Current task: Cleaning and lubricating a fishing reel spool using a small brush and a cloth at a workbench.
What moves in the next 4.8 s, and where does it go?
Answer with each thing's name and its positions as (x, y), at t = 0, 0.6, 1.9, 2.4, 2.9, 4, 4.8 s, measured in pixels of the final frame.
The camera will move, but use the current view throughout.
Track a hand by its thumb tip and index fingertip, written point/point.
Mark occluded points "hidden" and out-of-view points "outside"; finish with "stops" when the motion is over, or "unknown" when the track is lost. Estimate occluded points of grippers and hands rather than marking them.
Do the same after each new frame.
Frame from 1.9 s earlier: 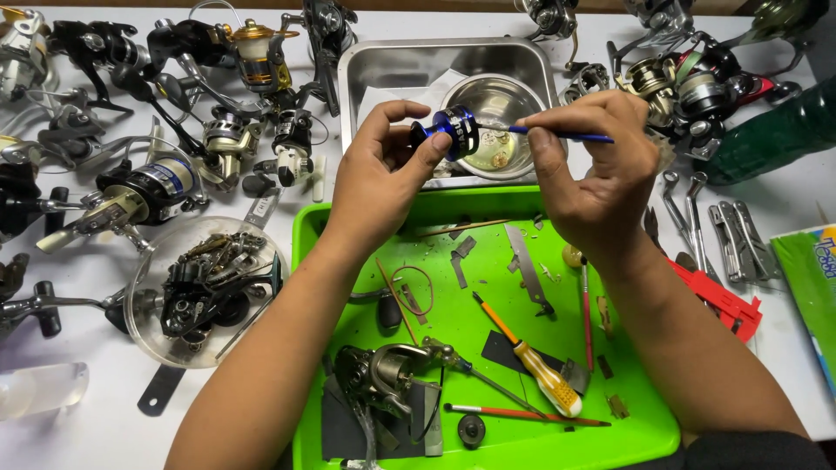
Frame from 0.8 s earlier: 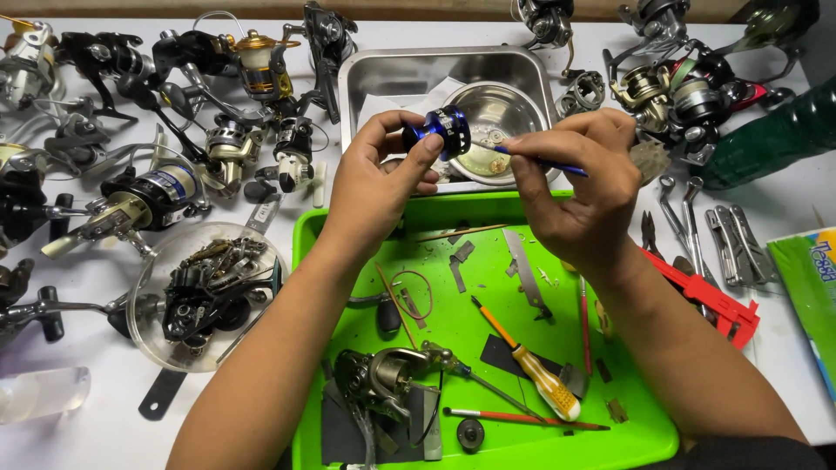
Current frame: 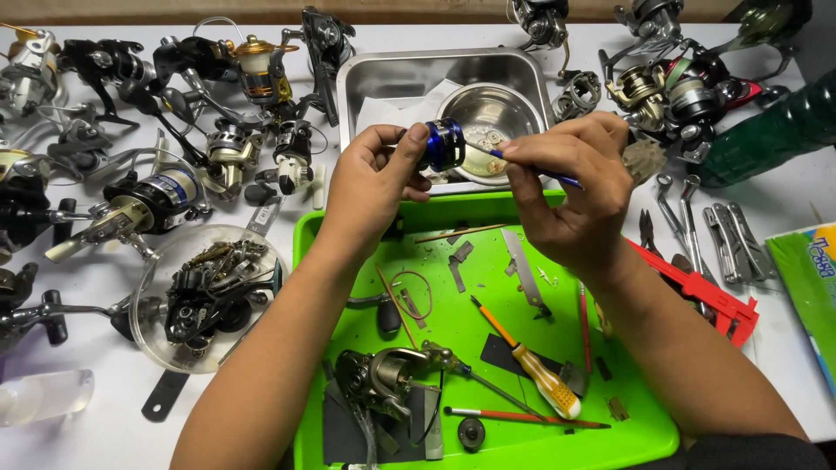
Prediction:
blue and black reel spool: (438, 145) (432, 154) (433, 138) (437, 140) (428, 135) (452, 163) (440, 150)
small blue-handled brush: (522, 164) (514, 177) (518, 175) (528, 167) (531, 170) (536, 168) (530, 122)
left hand: (422, 131)/(420, 142) (406, 122)/(409, 152) (412, 127)/(407, 141) (439, 166)/(421, 139) (426, 167)/(405, 127) (428, 185)/(445, 173) (433, 172)/(418, 129)
right hand: (512, 153)/(510, 158) (493, 165)/(496, 171) (511, 167)/(509, 170) (516, 159)/(516, 163) (518, 163)/(518, 165) (526, 158)/(523, 164) (525, 119)/(523, 116)

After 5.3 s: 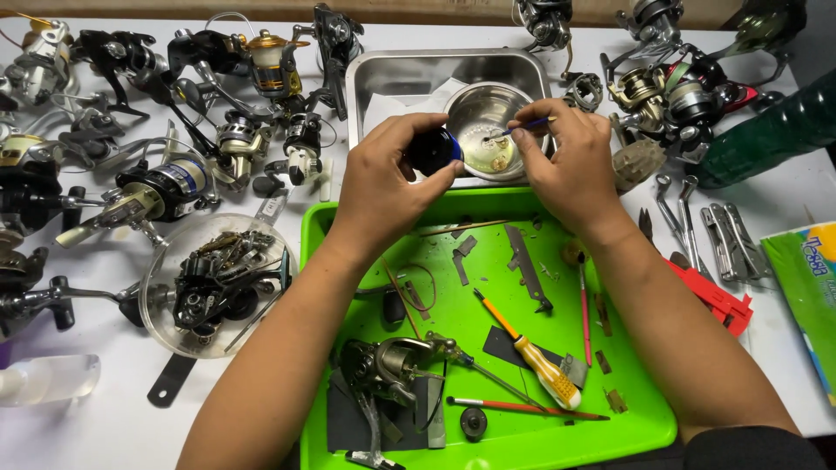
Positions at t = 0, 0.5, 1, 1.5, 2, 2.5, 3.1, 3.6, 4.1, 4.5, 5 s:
blue and black reel spool: (434, 150) (461, 179) (459, 182) (456, 172) (449, 172) (461, 178) (463, 178) (466, 179) (466, 183) (461, 181) (456, 169)
small blue-handled brush: (521, 128) (513, 145) (526, 125) (512, 148) (567, 139) (553, 165) (523, 170) (519, 173) (519, 181) (524, 183) (511, 173)
left hand: (458, 164)/(445, 116) (483, 190)/(455, 136) (482, 200)/(461, 148) (473, 191)/(458, 144) (460, 192)/(463, 137) (464, 200)/(481, 143) (468, 203)/(480, 148) (464, 207)/(481, 148) (463, 209)/(481, 152) (458, 203)/(479, 149) (449, 192)/(474, 144)
right hand: (516, 131)/(517, 122) (505, 150)/(504, 139) (519, 125)/(520, 121) (496, 151)/(496, 145) (562, 132)/(566, 130) (537, 159)/(543, 158) (504, 164)/(507, 169) (500, 168)/(503, 173) (496, 176)/(500, 180) (490, 171)/(490, 176) (492, 171)/(493, 174)

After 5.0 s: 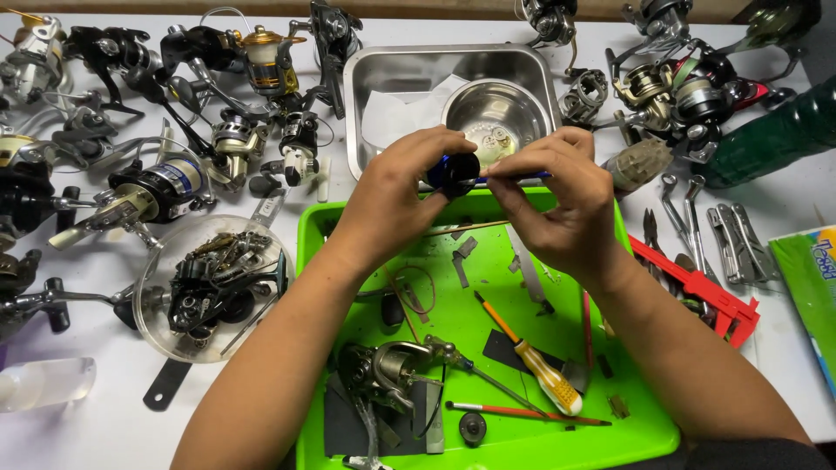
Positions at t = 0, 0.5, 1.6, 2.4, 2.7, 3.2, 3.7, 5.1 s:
small blue-handled brush: (509, 176) (517, 166) (512, 168) (520, 160) (530, 157) (527, 166) (527, 178) (522, 156)
left hand: (447, 194)/(472, 146) (450, 194)/(473, 147) (452, 189)/(458, 138) (457, 192)/(466, 135) (463, 201)/(478, 139) (461, 199)/(474, 140) (459, 187)/(470, 141) (459, 192)/(467, 145)
right hand: (490, 174)/(491, 177) (502, 167)/(506, 161) (501, 159)/(501, 167) (508, 156)/(511, 160) (520, 153)/(523, 150) (509, 161)/(513, 166) (506, 165)/(509, 172) (506, 155)/(510, 148)

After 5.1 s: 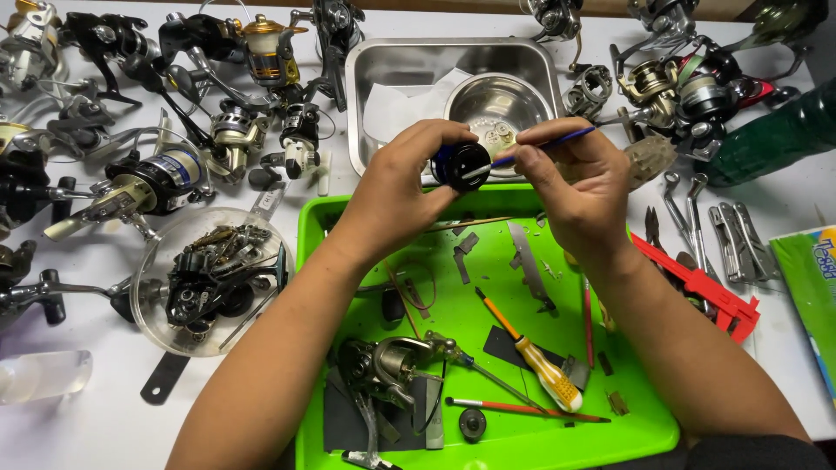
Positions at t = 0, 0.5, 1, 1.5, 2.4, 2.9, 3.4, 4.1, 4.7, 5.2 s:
blue and black reel spool: (461, 166) (464, 169) (469, 173) (468, 173) (457, 169) (456, 168) (456, 168) (458, 172) (454, 164) (420, 124)
small blue-handled brush: (528, 151) (533, 155) (533, 155) (541, 156) (526, 182) (524, 155) (533, 160) (512, 179) (569, 104) (545, 125)
left hand: (462, 188)/(472, 140) (465, 192)/(475, 139) (465, 197)/(482, 141) (466, 200)/(481, 143) (457, 189)/(470, 137) (453, 188)/(470, 139) (457, 185)/(470, 139) (453, 192)/(470, 141) (462, 183)/(464, 138) (441, 129)/(419, 98)
right hand: (512, 150)/(515, 143) (516, 153)/(522, 147) (517, 154)/(521, 148) (529, 152)/(534, 150) (505, 173)/(503, 179) (511, 156)/(513, 146) (518, 155)/(521, 148) (492, 169)/(489, 177) (562, 102)/(566, 94) (502, 169)/(505, 157)

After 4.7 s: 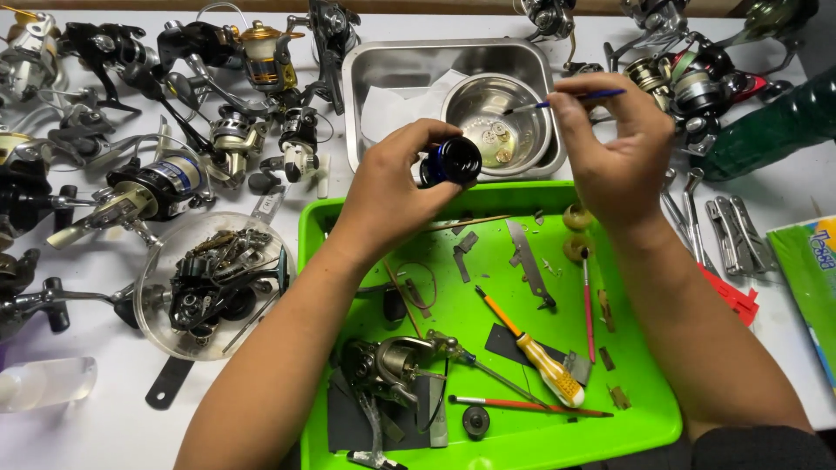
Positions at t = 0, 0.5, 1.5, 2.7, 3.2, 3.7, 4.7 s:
blue and black reel spool: (451, 163) (416, 124) (358, 107) (396, 119) (404, 121) (409, 122) (460, 169)
small blue-handled brush: (563, 101) (541, 121) (504, 156) stops
crumpled white cloth: hidden hidden (410, 94) hidden hidden (571, 153) (509, 167)
left hand: (460, 182)/(460, 137) (437, 129)/(415, 98) (370, 100)/(342, 55) (403, 109)/(399, 88) (420, 115)/(396, 81) (432, 132)/(410, 66) (477, 186)/(480, 143)
right hand: (556, 99)/(560, 92) (499, 167)/(502, 155) (430, 84)/(426, 79) unknown

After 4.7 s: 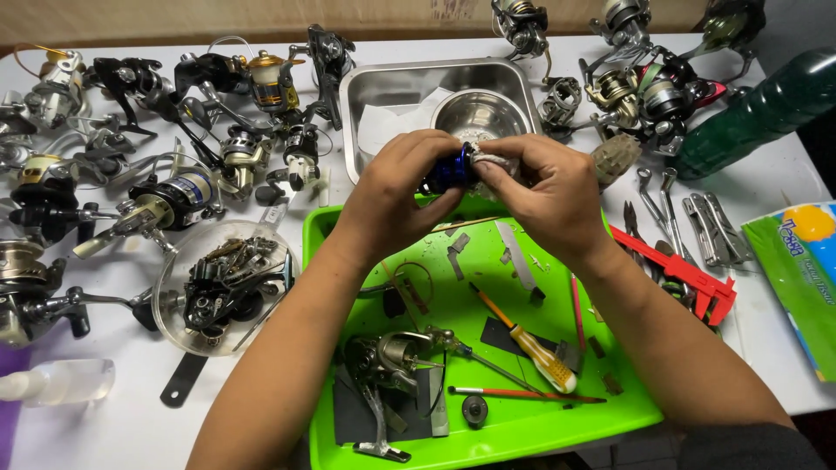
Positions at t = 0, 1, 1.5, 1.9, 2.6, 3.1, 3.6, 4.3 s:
blue and black reel spool: (448, 171) (461, 176) (456, 199) (458, 224) (450, 194) (445, 165) (409, 150) (445, 172)
crumpled white cloth: (491, 167) (496, 202) (489, 196) (487, 208) (485, 192) (508, 177) (512, 174) (483, 178)
left hand: (464, 187)/(464, 147) (465, 193)/(472, 157) (473, 207)/(480, 188) (470, 206)/(477, 222) (472, 208)/(468, 179) (457, 187)/(456, 147) (422, 159)/(400, 119) (452, 191)/(456, 154)
right hand: (484, 165)/(481, 146) (488, 166)/(487, 161) (488, 181)/(481, 183) (485, 192)/(479, 195) (484, 177)/(481, 174) (512, 153)/(514, 146) (502, 159)/(502, 142) (482, 173)/(475, 170)

